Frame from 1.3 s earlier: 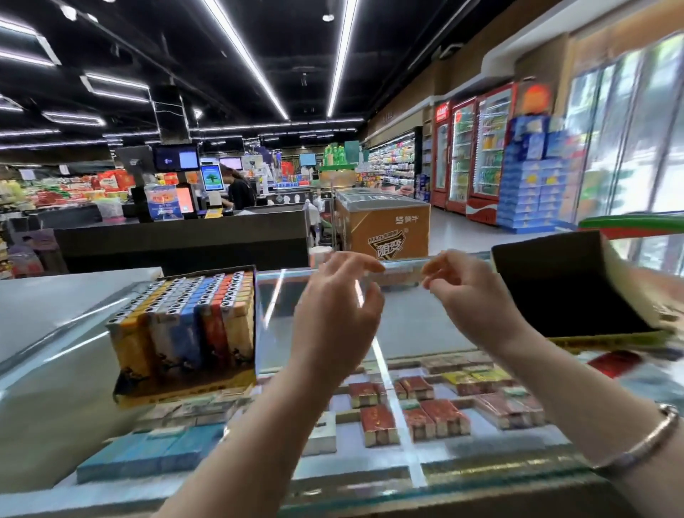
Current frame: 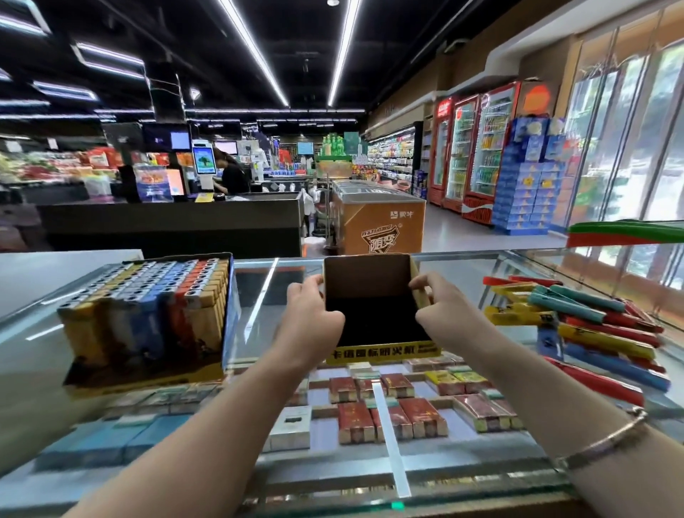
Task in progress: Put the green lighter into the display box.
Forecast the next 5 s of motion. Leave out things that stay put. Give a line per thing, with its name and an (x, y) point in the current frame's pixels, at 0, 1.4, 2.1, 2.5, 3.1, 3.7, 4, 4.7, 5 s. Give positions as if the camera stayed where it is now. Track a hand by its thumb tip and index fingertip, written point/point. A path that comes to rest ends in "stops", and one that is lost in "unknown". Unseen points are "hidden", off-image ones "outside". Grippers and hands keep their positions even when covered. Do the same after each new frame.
left hand: (336, 313)/(326, 274) (345, 306)/(334, 279) (345, 308)/(335, 282) (346, 308)/(335, 283) (345, 309)/(335, 282) (345, 307)/(336, 283) (345, 308)/(336, 283) (343, 308)/(331, 278) (336, 308)/(337, 273)
right hand: (418, 314)/(401, 283) (500, 293)/(508, 299) (513, 304)/(498, 311) (513, 331)/(470, 319) (452, 317)/(479, 329) (512, 279)/(515, 270) (549, 299)/(552, 290) (515, 312)/(501, 297) (505, 310)/(491, 296)

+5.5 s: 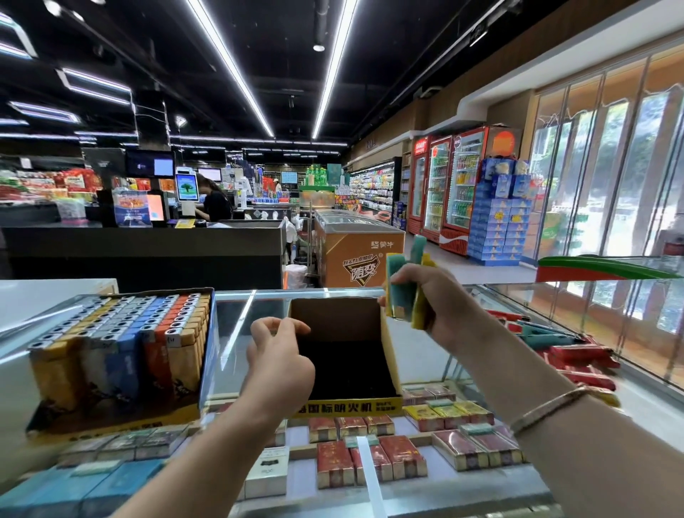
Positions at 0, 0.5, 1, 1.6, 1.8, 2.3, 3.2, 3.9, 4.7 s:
teal green lighter: (400, 285) (360, 297) (347, 297) (322, 296) (330, 325) (353, 320) stops
teal green lighter: (417, 260) (381, 273) (371, 282) (427, 259) (419, 274) (389, 286) stops
yellow lighter: hidden hidden (361, 316) (405, 291) (403, 305) (381, 316) stops
yellow lighter: hidden hidden hidden (432, 276) (421, 281) (398, 293) stops
yellow lighter: (422, 297) (388, 317) (378, 329) (417, 308) (416, 317) (401, 325) stops
left hand: (288, 364)/(310, 327) (352, 328)/(364, 277) (352, 320)/(359, 293) (311, 290)/(316, 267) (326, 306)/(325, 276) (358, 305)/(364, 289) (356, 301)/(362, 293) (349, 301)/(360, 292) (355, 306)/(363, 302)
right hand: (387, 281)/(388, 269) (353, 287)/(341, 287) (349, 278)/(338, 292) (384, 282)/(396, 272) (385, 299)/(388, 289) (361, 315)/(369, 303) (360, 314)/(367, 304) stops

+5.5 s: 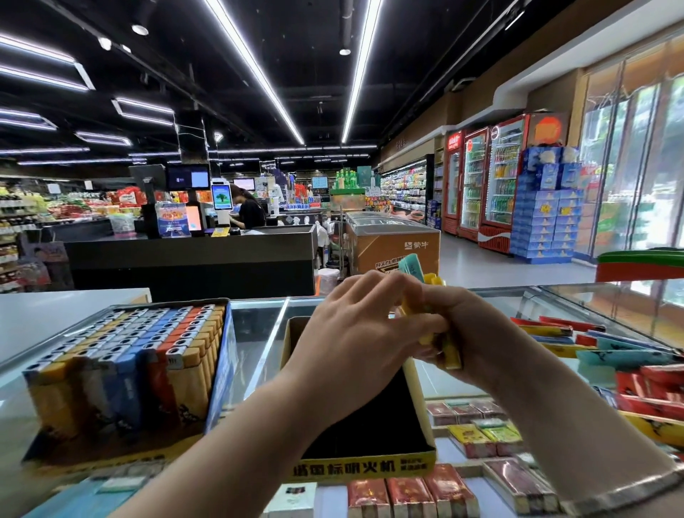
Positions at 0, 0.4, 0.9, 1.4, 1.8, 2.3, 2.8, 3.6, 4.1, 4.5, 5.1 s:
teal green lighter: (414, 273) (440, 292) (411, 316) (412, 317) (411, 316) (413, 305) (411, 295) (369, 333) (374, 342) stops
yellow lighter: (415, 315) (359, 292) (364, 349) (362, 343) (363, 342) (363, 351) hidden hidden hidden hidden hidden
yellow lighter: hidden hidden (426, 317) (426, 319) (424, 319) (436, 312) (434, 338) (414, 349) (417, 363) (416, 364) (424, 351)
yellow lighter: (446, 331) (453, 321) (434, 347) (434, 346) (433, 347) (452, 331) (449, 335) (436, 347) (434, 357) (433, 356) (446, 341)
left hand: (429, 343)/(445, 318) (372, 267)/(372, 256) (364, 331)/(370, 318) (368, 334)/(377, 319) (356, 323)/(378, 307) (390, 313)/(391, 250) (419, 346)/(429, 316) (376, 319)/(384, 294) (378, 326)/(380, 303) (381, 326)/(391, 301) (378, 331)/(395, 298)
right hand: (397, 290)/(379, 299) (410, 290)/(418, 296) (383, 327)/(388, 324) (384, 329)/(386, 322) (382, 328)/(387, 324) (383, 294)/(390, 304) (397, 277)/(372, 289) (389, 324)/(380, 316) (389, 328)/(387, 332) (387, 323)/(385, 330) (405, 304)/(403, 309)

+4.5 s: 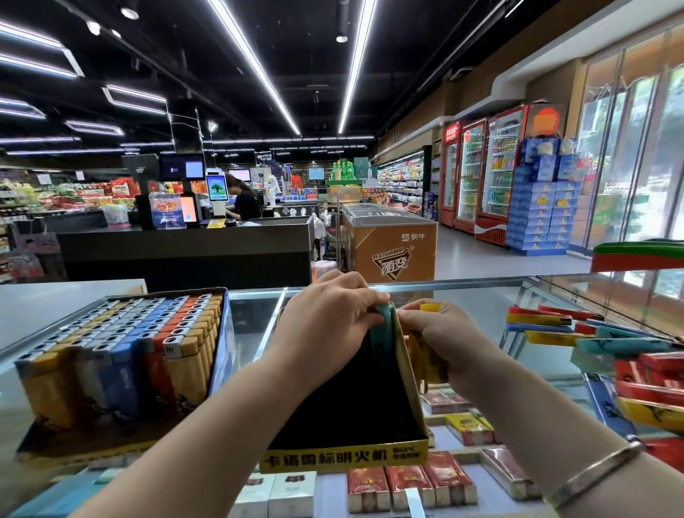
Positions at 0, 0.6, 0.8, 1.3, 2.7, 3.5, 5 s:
yellow lighter: (417, 352) (425, 339) (433, 321) (429, 298) (359, 334) (357, 335) (355, 340)
yellow lighter: (434, 345) (447, 330) (456, 324) (448, 321) (425, 339) (422, 335) (350, 278)
left hand: (382, 315)/(393, 289) (379, 320)/(396, 286) (405, 323)/(417, 279) (423, 315)/(433, 293) (364, 310)/(378, 300) (363, 321)/(368, 310) (339, 250)/(353, 237)
right hand: (387, 312)/(386, 319) (406, 292)/(404, 298) (425, 269)/(424, 282) (425, 257)/(402, 274) (376, 307)/(373, 310) (383, 288)/(377, 311) (372, 316)/(364, 321)

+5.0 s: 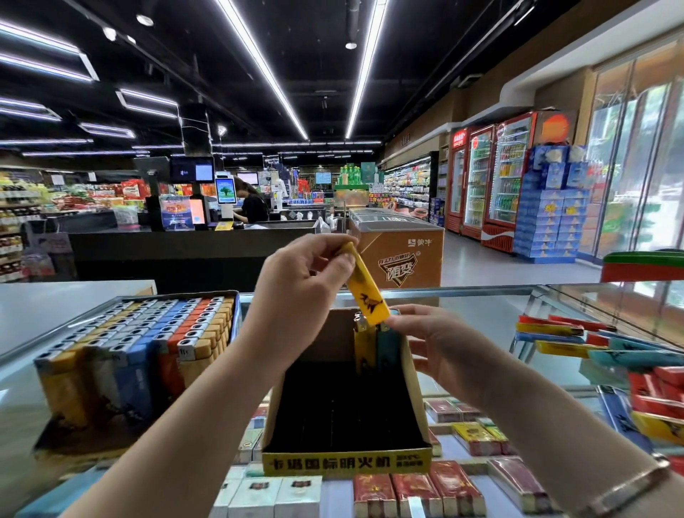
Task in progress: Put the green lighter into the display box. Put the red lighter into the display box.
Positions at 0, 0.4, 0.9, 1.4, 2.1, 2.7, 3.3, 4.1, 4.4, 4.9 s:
yellow and black cardboard display box: (345, 391) (345, 391) (345, 391) (345, 391) (345, 391) (400, 389) (405, 389) (408, 380) stops
yellow lighter: (363, 284) (364, 344) (370, 345) (371, 344) (382, 341) (402, 358) stops
blue and yellow lighters: hidden hidden hidden hidden hidden hidden hidden (555, 370) (578, 381) (624, 403)
left hand: (352, 256)/(367, 243) (369, 321)/(383, 306) (373, 322)/(389, 304) (379, 326)/(393, 314) (377, 328)/(395, 315) (391, 349)/(392, 307) (397, 349)/(395, 311) (398, 351)/(394, 320) (398, 351)/(394, 318) (393, 360)/(395, 322)
right hand: (382, 322)/(373, 327) (387, 332)/(379, 324) (385, 331)/(380, 324) (386, 330)/(377, 322) (398, 327)/(387, 321) (477, 329)/(472, 326) (676, 427)/(640, 411) (571, 414)/(558, 391) (664, 418)/(643, 394) (642, 466)/(625, 418)

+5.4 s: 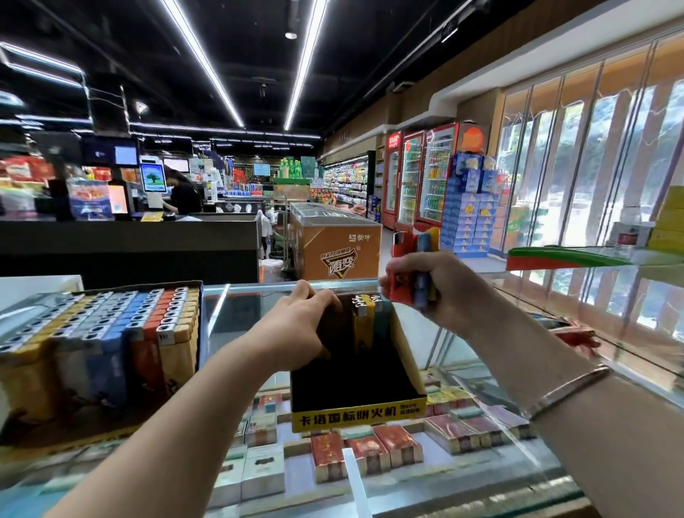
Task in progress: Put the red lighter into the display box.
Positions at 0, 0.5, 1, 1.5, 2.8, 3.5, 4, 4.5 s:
red lighter: (401, 269) (364, 272) (351, 296) (316, 291) (330, 324) (336, 323) stops
red lighter: (409, 267) (375, 283) (365, 316) (395, 270) (392, 281) (370, 267) (334, 276) (326, 299)
blue and yellow lighters: (426, 267) (392, 273) (371, 291) (404, 281) (403, 283) (388, 278) (406, 281) (398, 288)
left hand: (332, 351)/(346, 307) (342, 248)/(344, 245) (346, 275)/(348, 256) (317, 263)/(324, 250) (334, 309)/(351, 287) (377, 278)/(385, 280) (335, 272)/(319, 262) (336, 309)/(344, 291)
right hand: (384, 269)/(386, 259) (351, 277)/(352, 270) (331, 289)/(328, 289) (377, 279)/(379, 275) (374, 271)/(378, 271) (362, 264)/(332, 258) (379, 266)/(380, 265) (368, 278)/(372, 275)

